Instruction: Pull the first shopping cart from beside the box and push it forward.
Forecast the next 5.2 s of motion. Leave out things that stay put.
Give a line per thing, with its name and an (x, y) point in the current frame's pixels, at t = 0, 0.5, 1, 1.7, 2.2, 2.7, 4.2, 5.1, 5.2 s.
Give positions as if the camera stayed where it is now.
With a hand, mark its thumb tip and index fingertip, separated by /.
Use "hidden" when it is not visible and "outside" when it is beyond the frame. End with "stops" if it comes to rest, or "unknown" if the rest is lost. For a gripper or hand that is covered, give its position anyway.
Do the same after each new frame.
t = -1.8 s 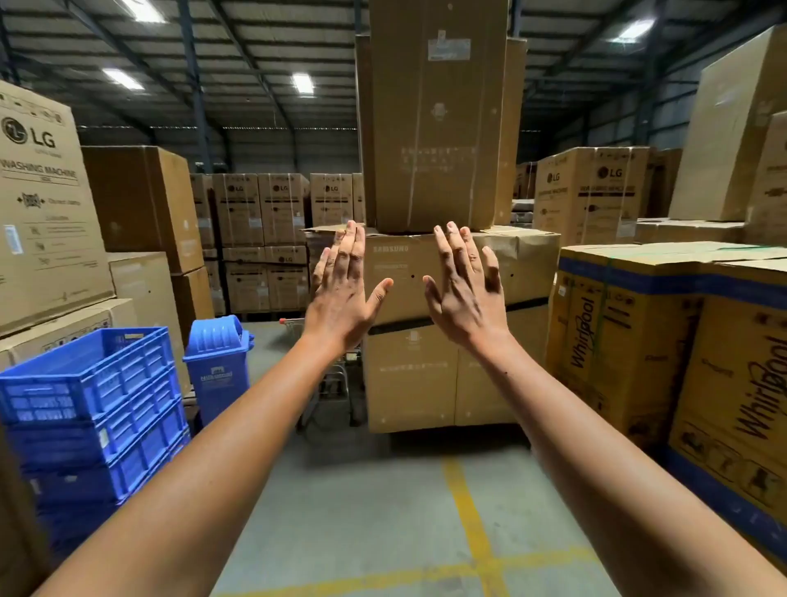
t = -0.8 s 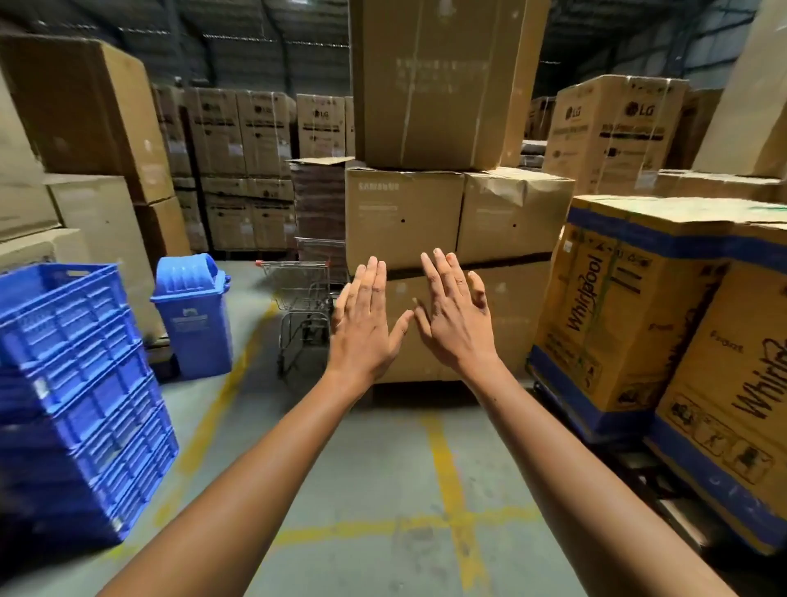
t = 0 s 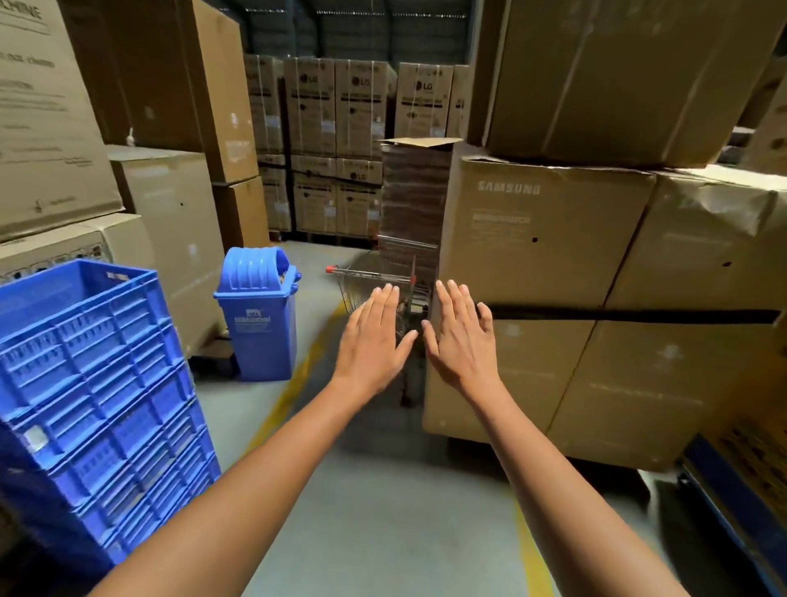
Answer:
wire shopping cart with two orange front corners: (363, 295) (363, 295) (363, 295) (383, 280) (382, 282) (372, 297) (382, 410) (423, 475) (430, 485)
left hand: (412, 332)/(391, 291) (377, 279)/(368, 260) (378, 254)/(374, 241) (362, 276)/(364, 277) (363, 280)/(361, 282) (356, 298)/(352, 298) (377, 461)/(373, 463) (369, 571)/(361, 569) (363, 584)/(355, 579)
right hand: (428, 321)/(445, 286) (403, 265)/(411, 250) (387, 240)/(392, 234) (374, 275)/(384, 282) (381, 282)/(386, 283) (377, 300)/(383, 300) (423, 458)/(436, 457) (426, 596)/(442, 591) outside

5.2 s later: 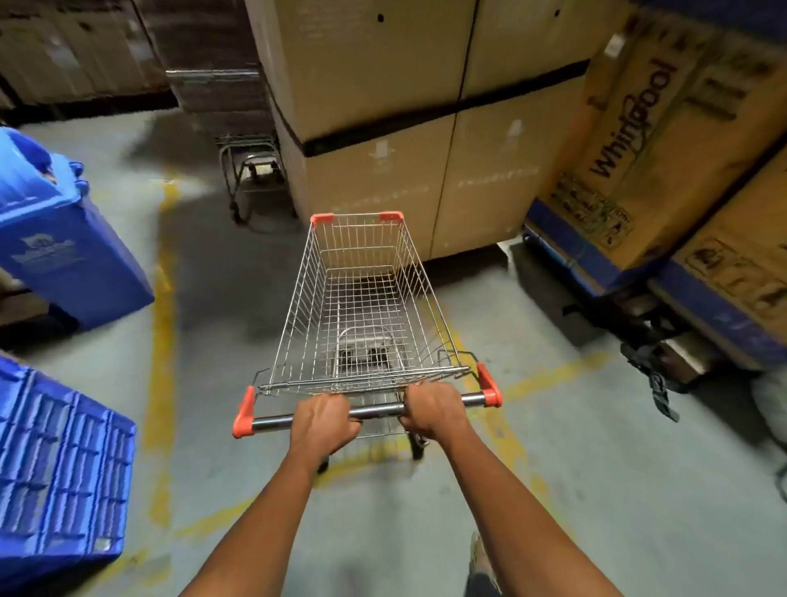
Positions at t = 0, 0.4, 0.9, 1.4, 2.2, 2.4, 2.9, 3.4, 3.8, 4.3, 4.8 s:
wire shopping cart with two orange front corners: (363, 320) (427, 367) (550, 444) (683, 529) outside outside outside outside outside outside outside
left hand: (349, 418)/(339, 419) (370, 467)/(363, 454) (456, 526)/(444, 507) (558, 594)/(540, 574) outside outside outside outside outside outside outside
right hand: (404, 411)/(415, 402) (431, 489)/(442, 484) (523, 588)/(530, 583) outside outside outside outside outside outside outside outside

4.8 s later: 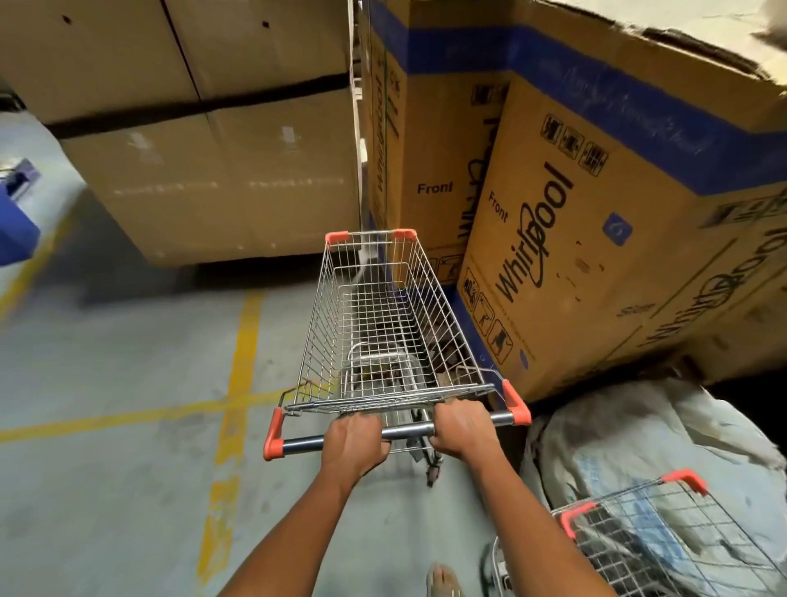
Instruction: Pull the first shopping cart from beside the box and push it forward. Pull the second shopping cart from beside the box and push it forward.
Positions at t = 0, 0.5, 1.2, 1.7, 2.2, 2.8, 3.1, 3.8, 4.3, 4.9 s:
wire shopping cart with two orange front corners: (384, 335) (405, 301) (404, 301) (426, 301) (426, 301) hidden hidden hidden hidden hidden
wire shopping cart with one orange front corner: (114, 99) (114, 99) (114, 99) (114, 99) (114, 99) (114, 99) (114, 99) (114, 99) (114, 99) (120, 76)
left hand: (379, 439)/(369, 436) (400, 391)/(390, 390) (400, 390)/(395, 381) (165, 368)/(167, 360) outside outside outside outside outside (37, 61)/(42, 55)
right hand: (433, 432)/(444, 426) (448, 385)/(458, 380) (406, 381)/(446, 381) (188, 356)/(200, 351) (7, 322)/(14, 322) outside outside outside outside (58, 63)/(64, 55)

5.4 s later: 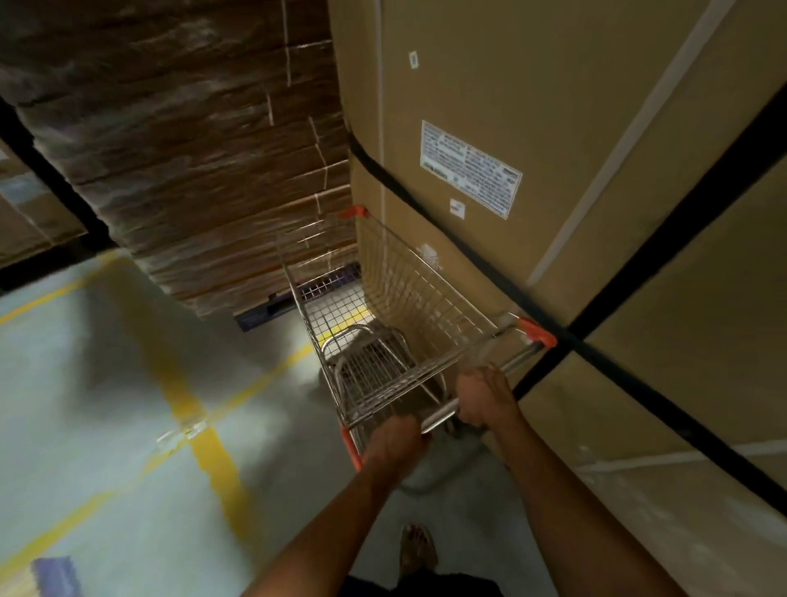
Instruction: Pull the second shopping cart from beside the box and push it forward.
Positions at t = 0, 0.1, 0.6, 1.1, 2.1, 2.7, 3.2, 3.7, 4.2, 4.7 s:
wire shopping cart with one orange front corner: (387, 320) (379, 323) (357, 343) (323, 348) (296, 422) (290, 492) (365, 562) outside outside outside
left hand: (429, 430)/(419, 429) (423, 436)/(415, 435) (317, 457)/(316, 452) (215, 457)/(212, 445) (64, 482)/(74, 467) (94, 442)/(118, 424) (213, 420)/(228, 415) (350, 478)/(369, 483) outside outside
right hand: (462, 409)/(466, 399) (458, 416)/(463, 405) (366, 451)/(377, 441) (273, 453)/(288, 447) (79, 538)/(103, 542) (64, 493)/(77, 510) (178, 471)/(180, 494) (315, 532)/(320, 550) outside outside

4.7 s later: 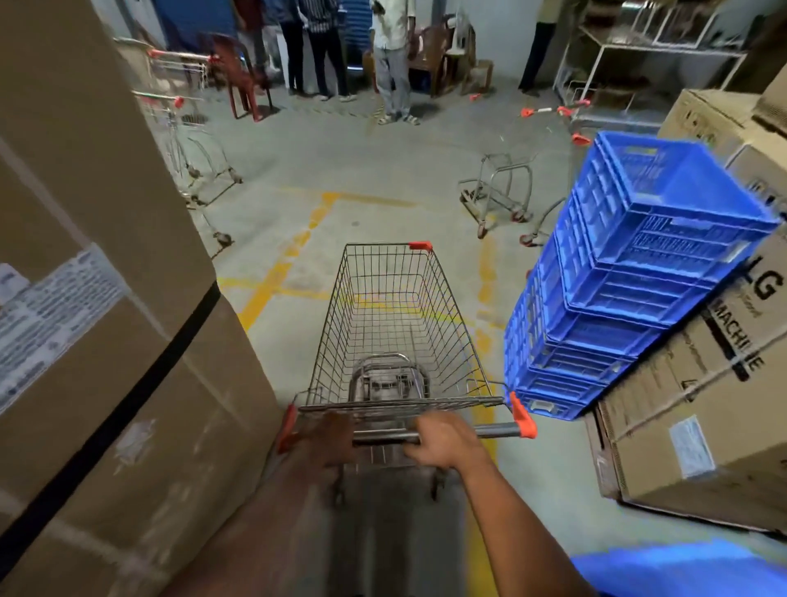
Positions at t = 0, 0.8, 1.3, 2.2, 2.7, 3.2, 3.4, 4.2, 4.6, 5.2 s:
wire shopping cart with one orange front corner: (391, 342) (406, 234) (409, 194) (394, 146) (372, 130) (339, 132) (326, 132) (289, 132) (281, 136) (259, 148)
left hand: (371, 450)/(353, 437) (392, 263)/(382, 267) (403, 207)/(394, 210) (403, 143)/(395, 147) (390, 125)/(384, 128) (385, 113)/(381, 118) (377, 111)/(374, 116) (348, 96)/(351, 94) (341, 90)/(342, 90) (306, 90)/(309, 94)
right hand: (407, 446)/(418, 434) (442, 258)/(449, 258) (443, 203)/(454, 206) (428, 136)/(437, 141) (415, 117)/(420, 118) (398, 107)/(395, 108) (385, 103)/(383, 105) (341, 90)/(338, 93) (327, 86)/(323, 89) (289, 88)/(282, 91)

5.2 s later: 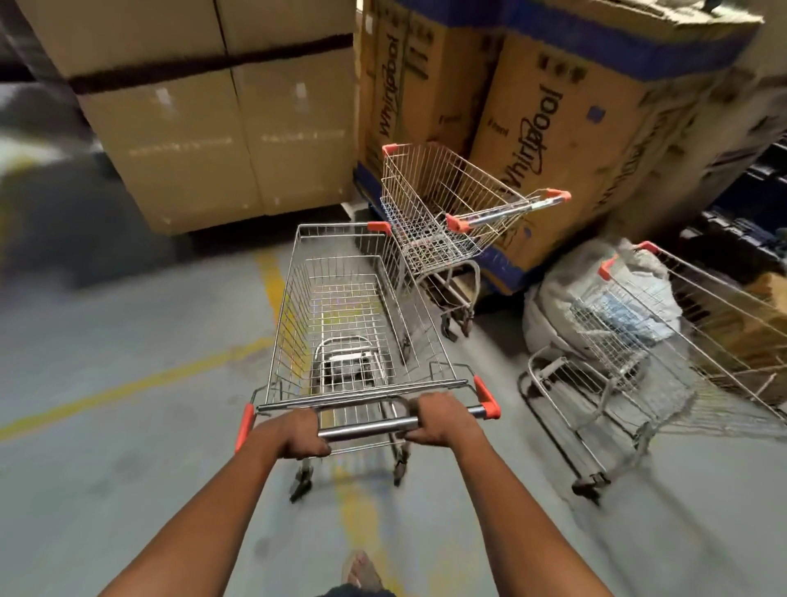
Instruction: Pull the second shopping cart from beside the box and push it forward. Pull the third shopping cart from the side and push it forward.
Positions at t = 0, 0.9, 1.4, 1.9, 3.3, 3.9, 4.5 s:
wire shopping cart with one orange front corner: (350, 326) (345, 266) (335, 240) (331, 227) (353, 245) (353, 245) hidden
left hand: (327, 449)/(309, 449) (375, 321)/(364, 323) (365, 282)/(352, 286) (352, 262)/(340, 265) (470, 207)/(465, 203) (701, 295)/(694, 287) outside
right hand: (399, 435)/(416, 419) (434, 298)/(439, 295) (417, 264)/(426, 258) (405, 249)/(412, 247) (482, 215)/(485, 209) (709, 307)/(717, 296) outside

